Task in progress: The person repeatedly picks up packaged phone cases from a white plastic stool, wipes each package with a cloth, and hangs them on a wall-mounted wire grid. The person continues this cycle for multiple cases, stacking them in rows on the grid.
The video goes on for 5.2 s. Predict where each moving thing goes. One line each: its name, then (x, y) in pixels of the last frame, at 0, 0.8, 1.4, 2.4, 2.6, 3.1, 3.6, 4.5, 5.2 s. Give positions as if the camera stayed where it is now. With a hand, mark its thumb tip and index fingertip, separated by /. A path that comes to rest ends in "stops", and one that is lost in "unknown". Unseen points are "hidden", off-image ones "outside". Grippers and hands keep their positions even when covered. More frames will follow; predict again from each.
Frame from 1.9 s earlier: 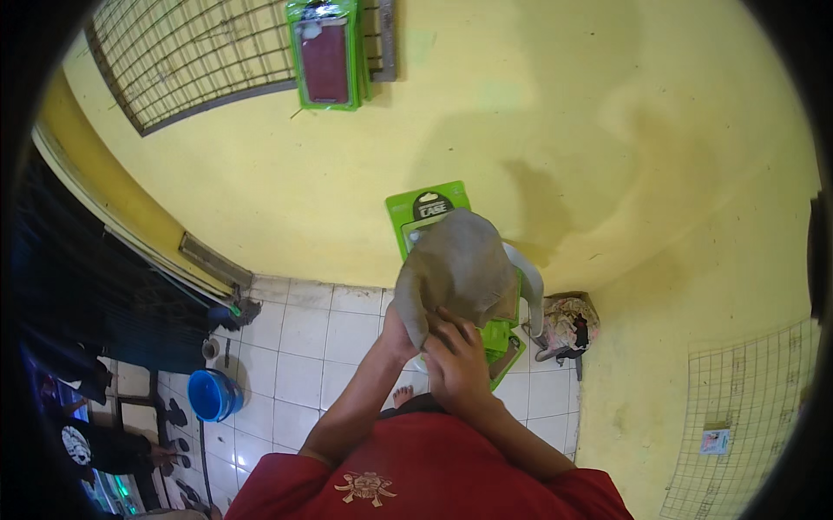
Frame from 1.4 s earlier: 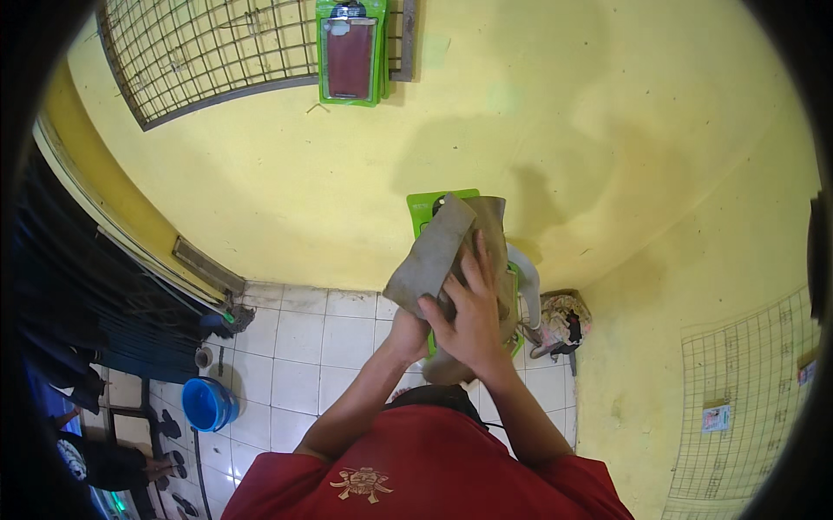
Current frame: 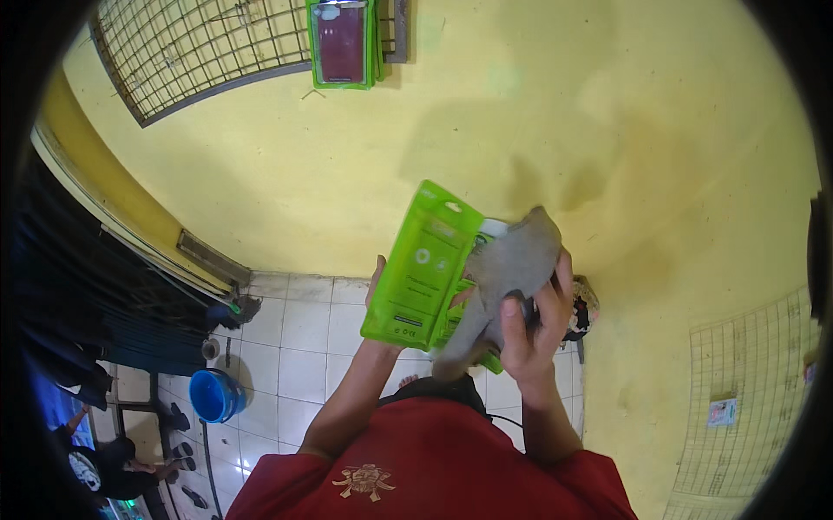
grey-brown wiping cloth: (505, 279) (432, 297) (507, 330) (543, 247) (524, 260) (526, 248) stops
green package with smoky brown phone case: (420, 268) (439, 244) (453, 284) (485, 292) (483, 281) (475, 247) (370, 134) (339, 28) (344, 29)
left hand: (368, 260)/(428, 249) (407, 239)/(445, 224) (462, 282)/(417, 246) (469, 285)/(464, 280) (466, 273)/(463, 270) (455, 243)/(454, 237) (347, 167)/(350, 155) (331, 60)/(321, 43) (345, 63)/(328, 38)
right hand: (485, 299)/(497, 267) (434, 334)/(427, 309) (537, 306)/(514, 303) (527, 277)/(527, 273) (523, 296)/(524, 293) (505, 256)/(495, 262) (407, 162)/(414, 174) (389, 43)/(397, 53) (386, 49)/(410, 42)

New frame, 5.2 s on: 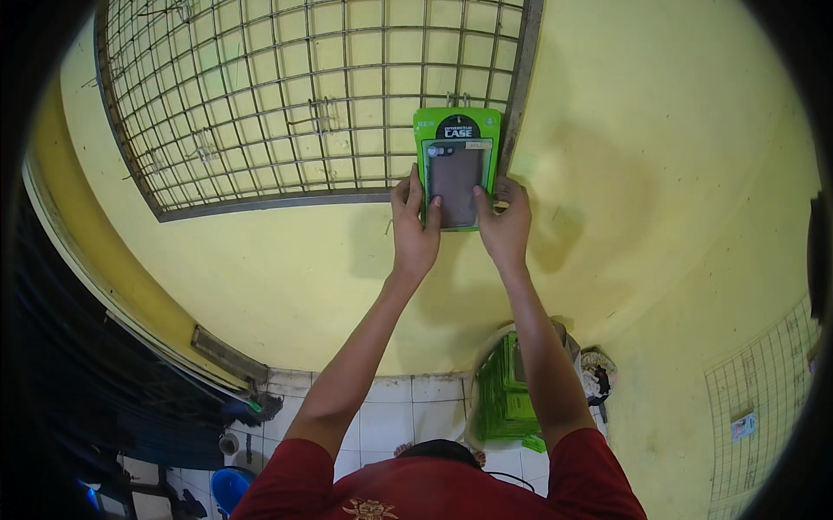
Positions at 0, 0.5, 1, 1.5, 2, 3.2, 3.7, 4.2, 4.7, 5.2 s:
grey-brown wiping cloth: (562, 333) (562, 333) (562, 333) (562, 333) (562, 333) (567, 342) (569, 330) (680, 299) (633, 344) (575, 340)
green package with plain black phone case: (515, 360) (515, 360) (515, 360) (515, 360) (515, 360) (526, 380) (524, 380) (544, 367) (533, 356) (555, 331)
left hand: (436, 200)/(413, 166) (428, 198)/(408, 167) (408, 278)/(409, 265) (482, 375)/(487, 375) (505, 375)/(504, 375) (518, 380)/(513, 378) (515, 379)/(509, 378) (535, 363)/(532, 361) (518, 354)/(522, 351) (541, 341)/(549, 336)
right hand: (479, 187)/(498, 179) (467, 197)/(484, 192) (486, 293)/(498, 279) (549, 388)/(546, 386) (541, 377)/(537, 377) (553, 368)/(555, 357) (569, 348)/(571, 341) (711, 309)/(715, 293) (633, 343)/(628, 328) (558, 370)/(561, 334)

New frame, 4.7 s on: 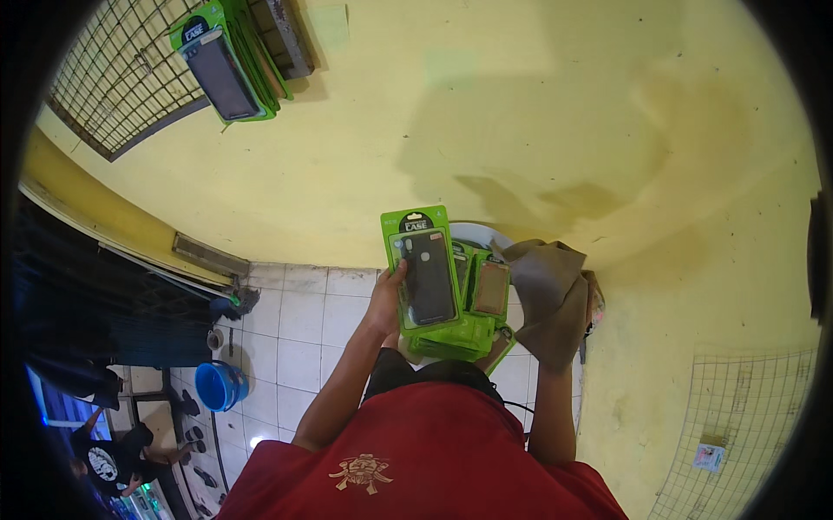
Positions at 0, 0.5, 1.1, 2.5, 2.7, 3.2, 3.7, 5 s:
grey-brown wiping cloth: (552, 296) (439, 262) (481, 328) (448, 209) (450, 246) (467, 292) (562, 303) (517, 271)
green package with plain black phone case: (423, 269) (442, 243) (428, 197) (443, 224) (449, 224) (461, 227) (454, 252) (437, 263)
left hand: (404, 263)/(418, 259) (416, 252)/(441, 247) (388, 188)/(422, 185) (411, 189)/(450, 181) (419, 189)/(466, 188) (439, 188)/(470, 194) (431, 221)/(434, 216) (413, 254)/(409, 259)
right hand: (554, 293)/(562, 265) (429, 297)/(431, 249) (490, 335)/(487, 307) (446, 268)/(433, 232) (441, 307)/(428, 277) (479, 343)/(465, 319) (568, 283)/(578, 282) (512, 305)/(518, 299)

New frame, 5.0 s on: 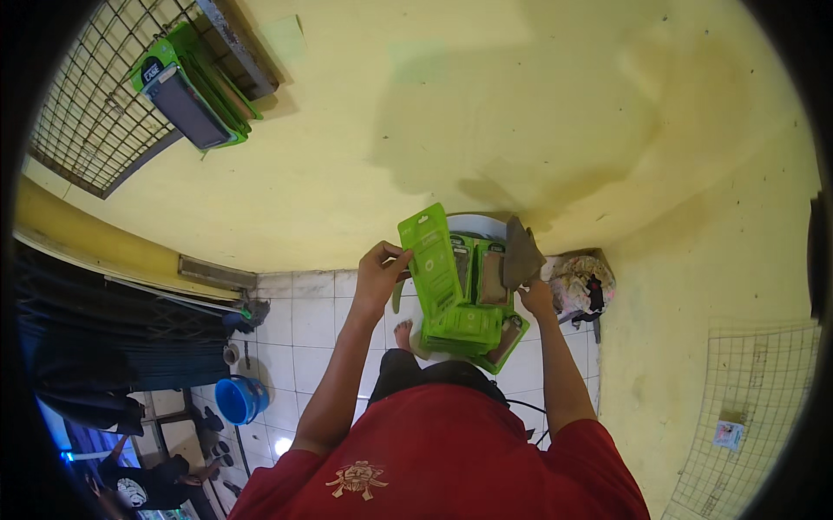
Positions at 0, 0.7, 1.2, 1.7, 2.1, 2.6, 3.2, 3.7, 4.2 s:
green package with plain black phone case: (432, 261) (408, 289) (331, 289) (166, 179) (154, 128) (184, 96) (182, 108) stops
left hand: (409, 253)/(405, 259) (433, 286)/(426, 277) (328, 293)/(331, 283) (214, 187)/(211, 185) (191, 129)/(192, 124) (224, 130)/(220, 119) (340, 300)/(343, 292) (424, 289)/(421, 282) (436, 287)/(429, 275)
right hand: (519, 290)/(525, 283) (422, 314)/(429, 289) (368, 303)/(377, 289) (245, 156)/(266, 175) (217, 81)/(236, 95) (251, 93)/(272, 97) (435, 312)/(433, 316) (474, 297)/(476, 299) (463, 290)/(473, 283)

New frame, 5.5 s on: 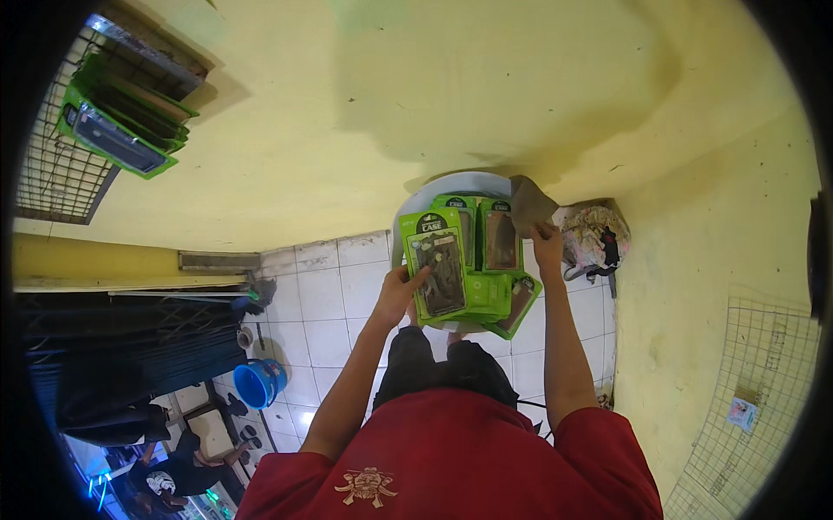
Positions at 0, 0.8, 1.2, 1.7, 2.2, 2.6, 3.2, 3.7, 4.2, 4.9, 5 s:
grey-brown wiping cloth: (531, 207) (414, 491) (277, 378) (317, 373) (315, 396) (344, 382) (276, 323) (323, 427) (470, 342) (541, 181) (527, 199)
green package with mottled black phone case: (435, 266) (384, 288) (364, 315) (332, 292) (351, 325) (346, 318) (342, 307) (325, 265) (416, 275) (454, 262) (455, 261)
left hand: (427, 271)/(430, 271) (345, 292)/(374, 286) (298, 357)/(318, 314) (270, 309)/(301, 297) (317, 357)/(302, 315) (289, 337)/(321, 327) (276, 316)/(307, 301) (267, 282)/(307, 268) (383, 280)/(388, 271) (441, 259)/(438, 249) (441, 257)/(437, 247)
right hand: (532, 228)/(539, 224) (447, 488)/(491, 462) (294, 382)/(276, 355) (353, 391)/(342, 375) (331, 400)/(347, 372) (359, 375)/(377, 350) (293, 352)/(289, 329) (335, 411)/(332, 389) (513, 338)/(515, 316) (546, 208)/(545, 198) (537, 219)/(534, 211)

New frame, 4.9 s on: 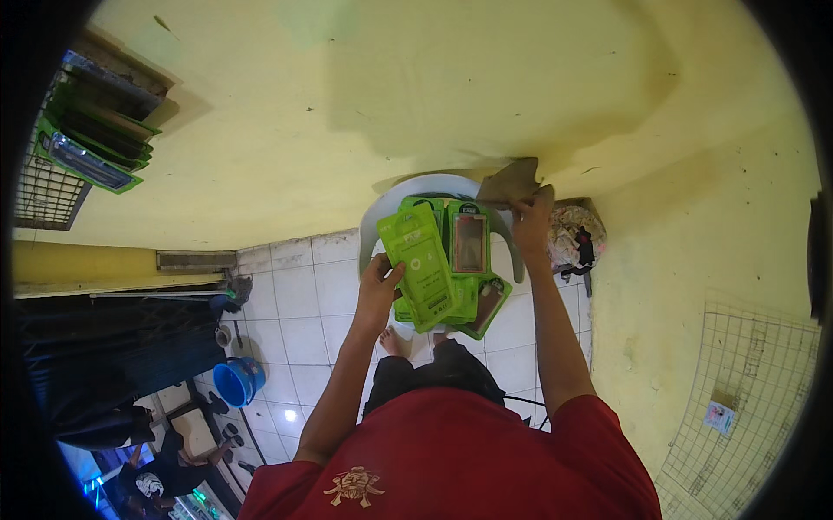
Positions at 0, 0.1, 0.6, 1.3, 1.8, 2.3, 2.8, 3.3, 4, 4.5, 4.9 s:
grey-brown wiping cloth: (509, 185) (495, 202) (492, 216) (483, 222) stops
green package with mottled black phone case: (418, 266) (419, 264) (420, 269) (360, 308) (197, 310) (66, 223) (72, 174) (83, 147) (86, 157) stops
left hand: (402, 265)/(401, 254) (403, 263)/(400, 252) (404, 269)/(402, 260) (345, 305)/(359, 285) (228, 304)/(225, 295) (109, 191)/(108, 180) (109, 160)/(107, 149) (133, 154)/(121, 145) (275, 290)/(277, 271) (349, 302)/(352, 293) (398, 265)/(393, 252)
right hand: (515, 211)/(513, 202) (505, 222)/(503, 214) (508, 248)/(503, 229) (400, 299)/(415, 284) (263, 307)/(269, 293) (120, 182)/(126, 164) (129, 131)/(137, 112) (154, 122)/(165, 110) (363, 287)/(372, 282) (446, 316)/(447, 316) (439, 272)/(448, 262)

